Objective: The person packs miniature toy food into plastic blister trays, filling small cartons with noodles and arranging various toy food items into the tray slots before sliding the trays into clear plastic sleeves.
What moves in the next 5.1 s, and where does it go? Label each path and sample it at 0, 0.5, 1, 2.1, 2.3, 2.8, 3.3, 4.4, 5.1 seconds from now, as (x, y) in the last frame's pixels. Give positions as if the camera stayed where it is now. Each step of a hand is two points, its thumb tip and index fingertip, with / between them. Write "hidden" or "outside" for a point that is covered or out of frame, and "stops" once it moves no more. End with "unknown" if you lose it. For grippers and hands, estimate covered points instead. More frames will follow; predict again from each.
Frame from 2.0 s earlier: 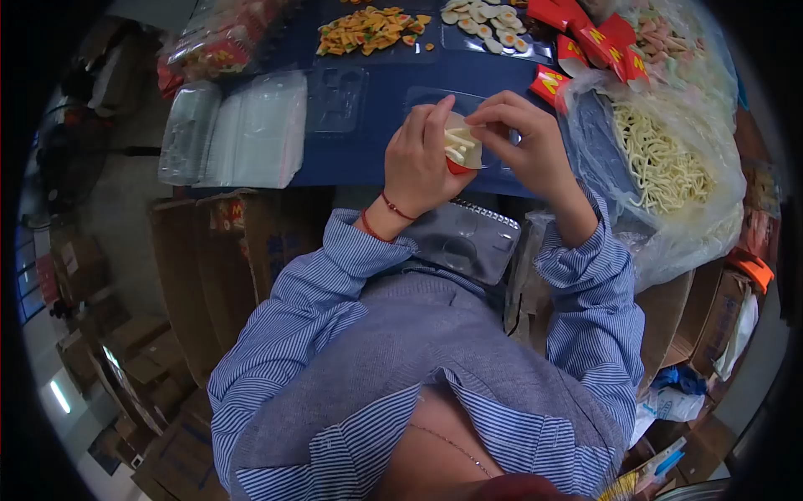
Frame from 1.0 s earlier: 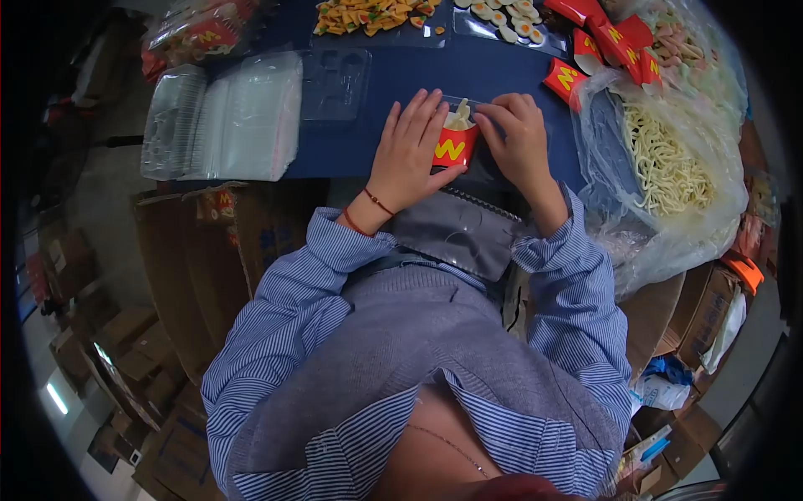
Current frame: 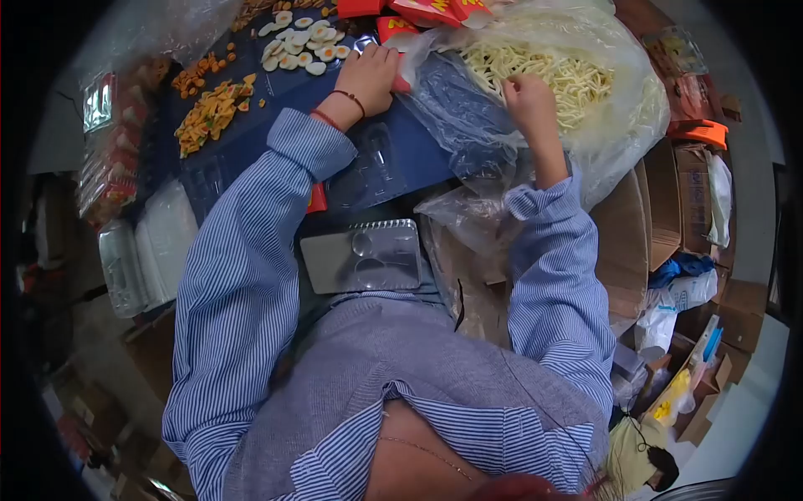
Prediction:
red toy fries carton: (398, 71) (356, 86) (443, 149) (484, 141) (488, 165) (483, 171) (467, 207) (420, 110) (436, 101)
bunch of pale toy noodles: (512, 73) (451, 80) (449, 92) (495, 104) (486, 110) (481, 111) (471, 117) (486, 78) (445, 79)
left hand: (382, 87)/(393, 53) (342, 99)/(343, 60) (423, 154)/(435, 122) (471, 155)/(471, 103) (473, 176)/(476, 126) (467, 181)/(473, 131) (452, 216)/(463, 156) (424, 131)/(427, 106) (435, 118)/(420, 107)
right hand: (499, 81)/(507, 82) (461, 86)/(467, 95) (453, 105)/(458, 99) (502, 101)/(485, 99) (496, 114)/(466, 100) (482, 111)/(455, 105) (471, 122)/(449, 120) (483, 91)/(485, 94) (453, 79)/(460, 70)

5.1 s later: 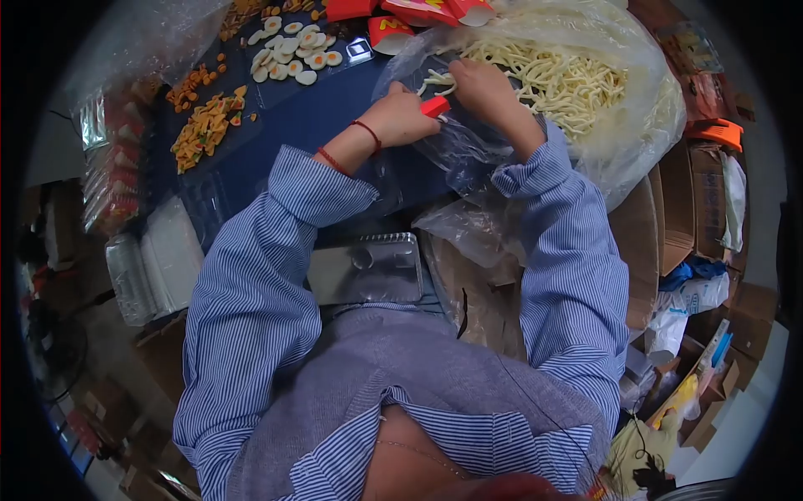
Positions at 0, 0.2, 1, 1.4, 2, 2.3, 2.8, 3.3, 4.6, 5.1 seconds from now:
red toy fries carton: (290, 215) (290, 215) (290, 215) (290, 215) (290, 215) (290, 215) (290, 215) (290, 215) (307, 181) (320, 179)
red toy fries carton: (434, 108) (441, 114) (348, 181) (293, 202) (286, 236) (269, 239) (257, 234) (206, 222) (231, 229) (222, 232)
clear plastic blister tray: (374, 185) (374, 185) (374, 185) (374, 185) (374, 185) (374, 185) (374, 185) (374, 185) (322, 169) (342, 163)
clear plastic blister tray: (201, 207) (201, 207) (201, 207) (201, 207) (201, 207) (201, 207) (201, 207) (201, 207) (238, 220) (230, 220)
bunch of pale toy noodles: (443, 83) (496, 84) (490, 74) (279, 198) (242, 251) (235, 256) (213, 244) (172, 230) (202, 224) (195, 228)
left hand: (432, 127)/(417, 114) (445, 140)/(439, 103) (349, 214)/(304, 154) (290, 229)/(225, 203) (276, 250)/(217, 231) (262, 256)/(202, 241) (259, 249)/(197, 236) (276, 257)/(238, 238) (228, 263)/(203, 227) (213, 229)/(187, 195)
right hand: (453, 82)/(460, 72) (478, 93)/(480, 94) (489, 86)/(489, 82) (269, 194)/(259, 190) (249, 253)/(241, 239) (243, 259)/(243, 254) (227, 265)/(216, 258) (181, 236)/(172, 229) (335, 207)/(291, 161) (293, 77)/(308, 67)

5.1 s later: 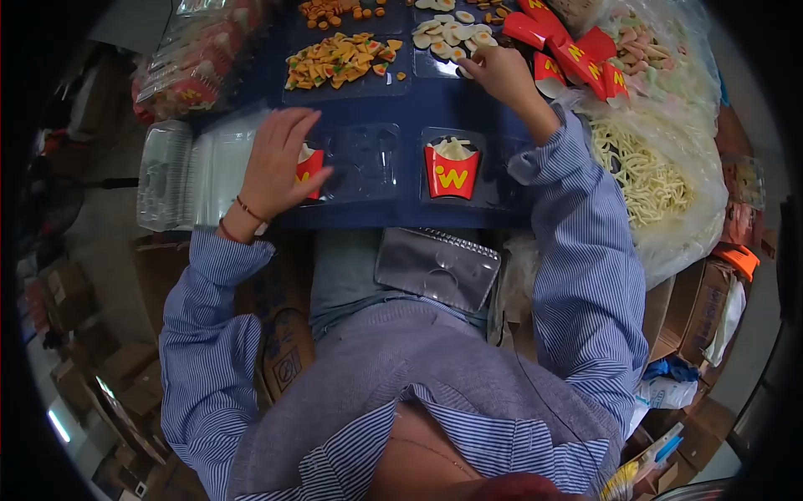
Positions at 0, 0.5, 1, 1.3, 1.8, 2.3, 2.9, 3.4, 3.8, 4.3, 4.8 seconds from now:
toy egg slice: (465, 70) (496, 151) (492, 142) stops
pink toy ice cream cone: hidden hidden hidden hidden hidden hidden hidden (566, 146) (536, 147) (529, 146) (529, 146)
green toy ice cream cone: hidden hidden hidden hidden hidden hidden hidden (592, 139) (546, 155) (421, 161) (398, 138)
left hand: (325, 164)/(319, 114) (448, 46)/(442, 39) (411, 37)/(402, 34) (335, 158)/(335, 147) (346, 165)/(342, 153) (343, 164)/(339, 151) (338, 142)/(333, 121) (342, 130)/(335, 117) (350, 149)/(345, 123) (360, 195)/(347, 151) (398, 217)/(399, 163)
right hand: (461, 64)/(475, 63) (501, 148)/(503, 143) (446, 109)/(443, 101) (382, 131)/(379, 124) (626, 51)/(626, 50) (617, 51)/(618, 50) (634, 53)/(640, 54) (579, 148)/(574, 143) (541, 164)/(541, 149) (427, 170)/(388, 149) (445, 211)/(458, 158)

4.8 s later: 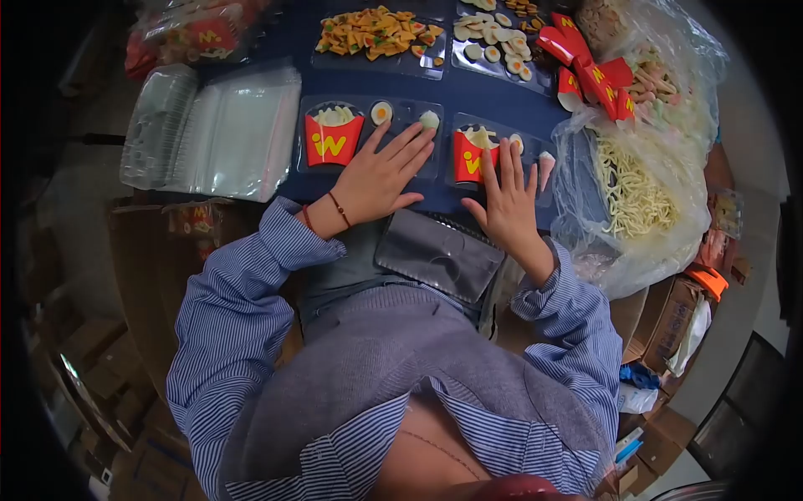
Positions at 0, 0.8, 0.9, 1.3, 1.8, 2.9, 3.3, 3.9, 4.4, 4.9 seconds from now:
tiny toy hot dog: hidden hidden (533, 14) (605, 93) (542, 165) (529, 146) stops
tiny toy hot dog: hidden hidden hidden hidden hidden (464, 169) hidden hidden hidden (403, 129)
left hand: (420, 199)/(431, 145) (477, 26)/(478, 16) (494, 28)/(495, 19) (513, 38)/(514, 31) (510, 179)/(519, 173) (456, 165)/(449, 152) (394, 160)/(393, 145) (396, 166)/(404, 137) (395, 163)/(406, 132) (399, 145)/(410, 139)
right hand: (464, 200)/(487, 150) (522, 21)/(522, 14) (534, 18)/(535, 13) (620, 96)/(607, 81) (542, 171)/(546, 168) (465, 174)/(464, 164) (404, 130)/(405, 122) (436, 34)/(440, 33) outside (424, 166)/(417, 146)

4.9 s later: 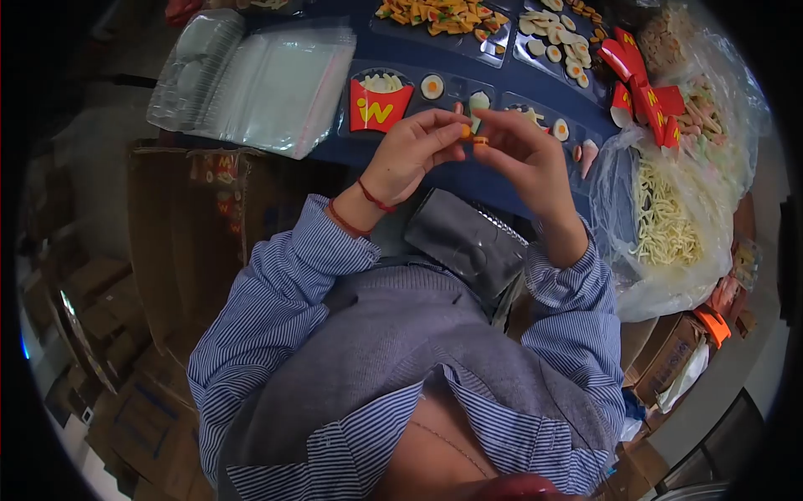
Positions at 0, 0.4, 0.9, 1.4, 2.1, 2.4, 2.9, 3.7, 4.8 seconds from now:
tiny orange toy burger: (465, 130) (458, 131) (433, 121) (435, 122) (447, 133) (486, 94) (457, 82) stops
tiny orange toy burger: (479, 140) (478, 144) (443, 131) (474, 129) (449, 144) (485, 104) (472, 100) (455, 94) (455, 94)
left hand: (454, 124)/(465, 120) (443, 124)/(456, 116) (419, 114)/(445, 106) (421, 112)/(455, 113) (422, 110)/(457, 115) (448, 123)/(446, 106) (452, 144)/(451, 92) (435, 104)/(436, 95) (582, 114)/(578, 113)
right hand: (477, 150)/(473, 129) (481, 152)/(478, 137) (452, 138)/(443, 123) (473, 141)/(480, 132) (450, 149)/(458, 141) (481, 109)/(491, 88) (464, 95)/(466, 91) outside (613, 185)/(628, 184)

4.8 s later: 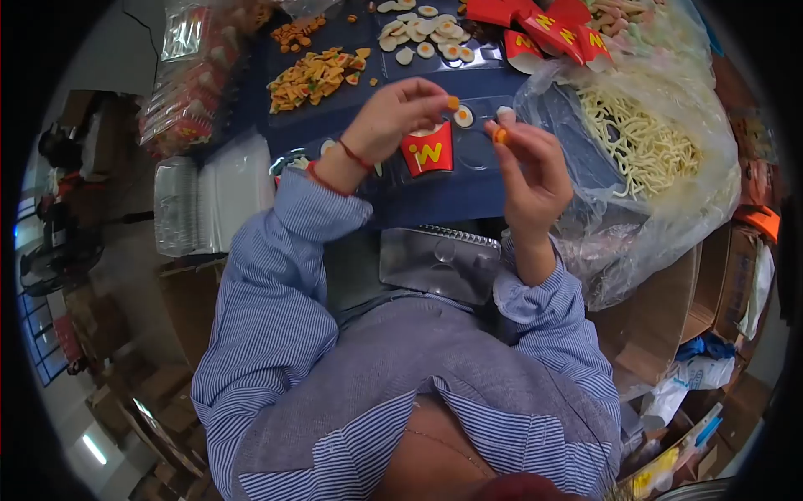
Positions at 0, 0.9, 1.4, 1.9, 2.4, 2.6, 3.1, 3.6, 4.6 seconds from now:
tiny orange toy burger: (453, 103) (467, 103) (454, 135) (470, 138) (484, 111) (488, 116) (484, 125) stops
tiny orange toy burger: (499, 135) (472, 135) (479, 138) (476, 143) (488, 120) (490, 125) (486, 133) stops
left hand: (440, 97)/(444, 96) (471, 106)/(461, 98) (438, 129)/(446, 128) (475, 145)/(467, 137) (487, 115)/(481, 101) (482, 137)/(481, 126) (460, 165)/(472, 133) (459, 97)/(461, 89) (498, 168)/(501, 163)
right hand: (496, 145)/(507, 134) (516, 159)/(520, 144) (475, 150)/(478, 141) (495, 161)/(499, 151) (488, 199)/(487, 180) (499, 197)/(496, 176) (477, 35)/(488, 31) (466, 110)/(469, 97) (510, 187)/(517, 171)

